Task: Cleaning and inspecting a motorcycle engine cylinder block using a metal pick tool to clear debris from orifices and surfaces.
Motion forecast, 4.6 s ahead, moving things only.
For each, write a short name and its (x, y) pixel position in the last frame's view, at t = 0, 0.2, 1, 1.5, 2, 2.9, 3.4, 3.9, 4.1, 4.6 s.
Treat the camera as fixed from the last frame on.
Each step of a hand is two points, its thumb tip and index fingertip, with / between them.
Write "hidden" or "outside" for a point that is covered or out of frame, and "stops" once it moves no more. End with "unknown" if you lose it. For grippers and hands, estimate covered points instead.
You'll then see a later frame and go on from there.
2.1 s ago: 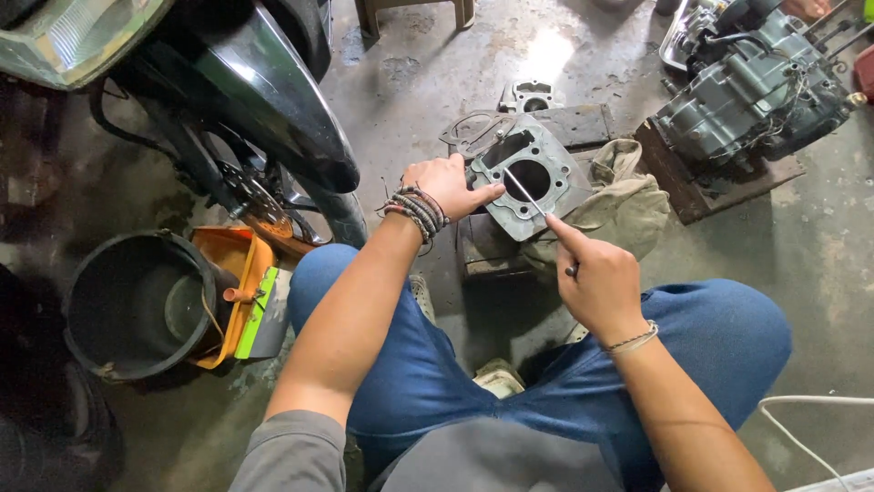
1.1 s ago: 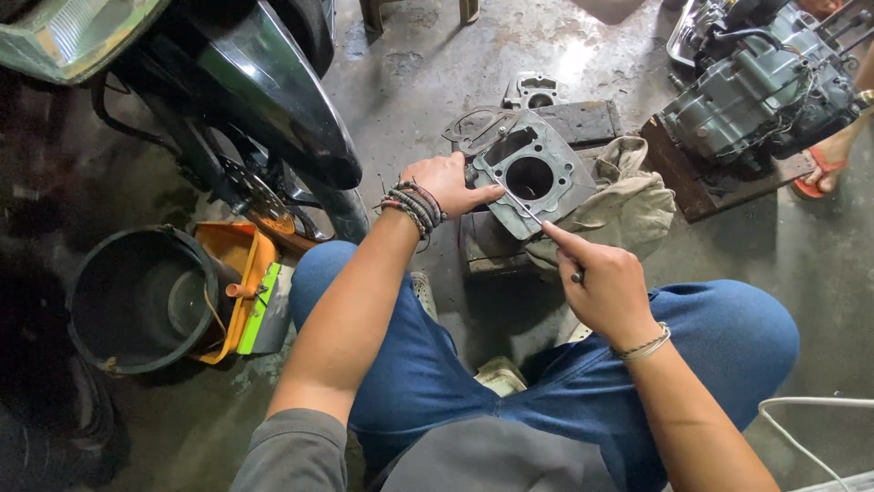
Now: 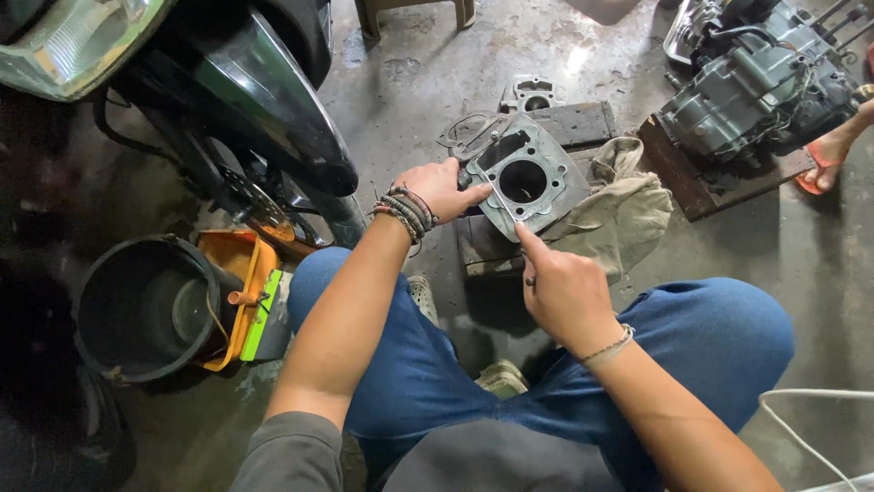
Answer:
thin metal pick tool: (511, 216) (508, 219) (507, 217) (514, 212) (515, 210) (523, 208) (524, 203) (527, 208) stops
left hand: (487, 187)/(448, 184) (488, 190)/(447, 184) (486, 187)/(446, 185) (494, 183)/(450, 185) (497, 187)/(449, 188) (499, 187)/(453, 187) stops
right hand: (536, 268)/(520, 226) (534, 272)/(519, 232) (531, 271)/(518, 228) (536, 263)/(524, 219) (542, 264)/(526, 217) (554, 259)/(530, 215) stops

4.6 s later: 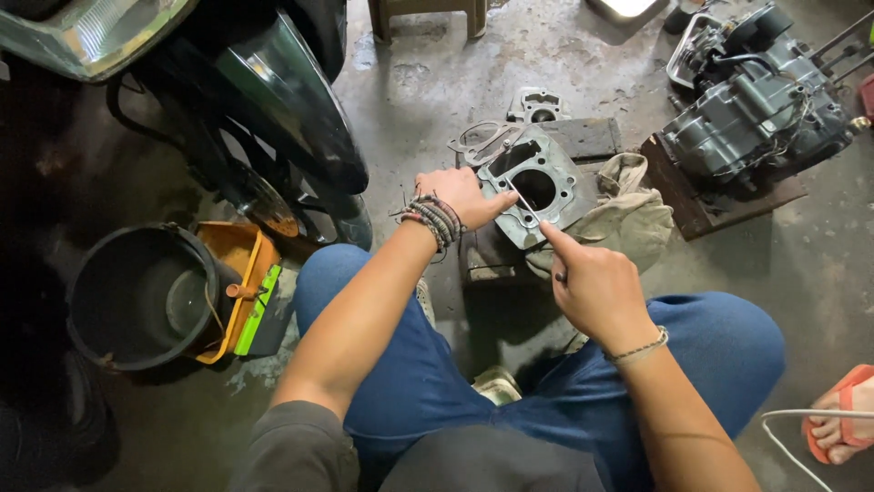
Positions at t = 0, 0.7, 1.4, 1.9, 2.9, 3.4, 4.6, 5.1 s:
left hand: (518, 195)/(464, 191) (518, 197)/(464, 193) (518, 196)/(464, 192) (518, 199)/(462, 192) (521, 194)/(464, 193) (522, 198)/(465, 191) (508, 213)/(460, 195) (514, 207)/(462, 195)

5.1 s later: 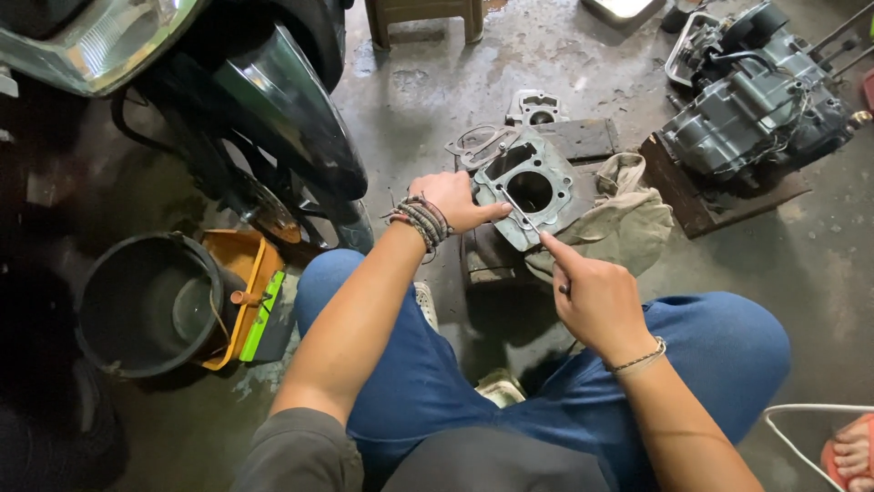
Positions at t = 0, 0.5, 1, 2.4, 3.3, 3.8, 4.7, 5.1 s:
thin metal pick tool: (535, 228) (536, 220) (537, 218) (539, 215) (527, 195) stops
silver cylinder gasket: (481, 145) (481, 145) (481, 145) (489, 145) (497, 127) stops
left hand: (511, 209)/(459, 198) (517, 202)/(461, 196) (515, 202)/(461, 197) (467, 165)/(451, 137) (466, 167)/(461, 151) (470, 166)/(465, 150) (479, 173)/(467, 150) (480, 172)/(467, 149)
right hand: (570, 278)/(547, 236) (567, 265)/(545, 229) (578, 266)/(549, 226) (565, 257)/(545, 220) (561, 227)/(539, 201) stops

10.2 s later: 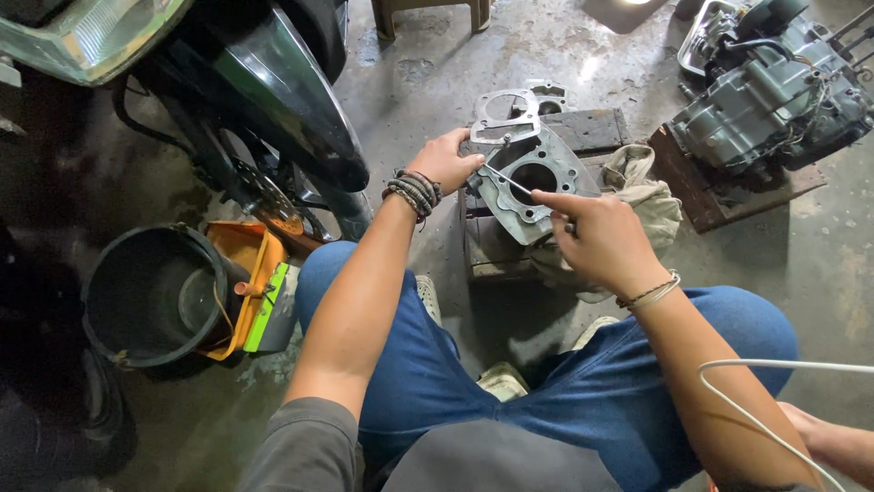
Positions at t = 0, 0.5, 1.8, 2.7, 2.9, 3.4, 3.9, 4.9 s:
thin metal pick tool: (527, 191) (532, 187) (530, 190) (537, 187) (545, 180) (538, 180) (539, 171) (532, 168)
right hand: (561, 221)/(535, 194) (565, 224)/(539, 192) (565, 221)/(538, 191) (568, 219)/(544, 188) (572, 217)/(552, 186) (568, 219)/(545, 186) (572, 198)/(554, 179) (568, 193)/(550, 176)

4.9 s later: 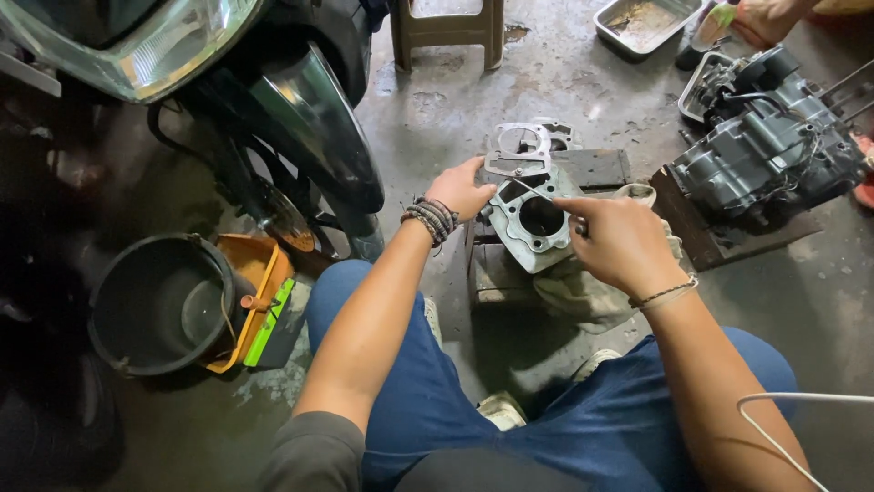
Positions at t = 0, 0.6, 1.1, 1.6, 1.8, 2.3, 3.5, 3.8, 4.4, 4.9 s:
right hand: (580, 224)/(563, 207) (581, 230)/(563, 211) (580, 229)/(560, 210) (578, 232)/(558, 215) (578, 231)/(559, 216) (577, 234)/(558, 215) (576, 244)/(559, 225) (576, 242)/(557, 225) (573, 239)/(556, 220) (574, 236)/(557, 214)

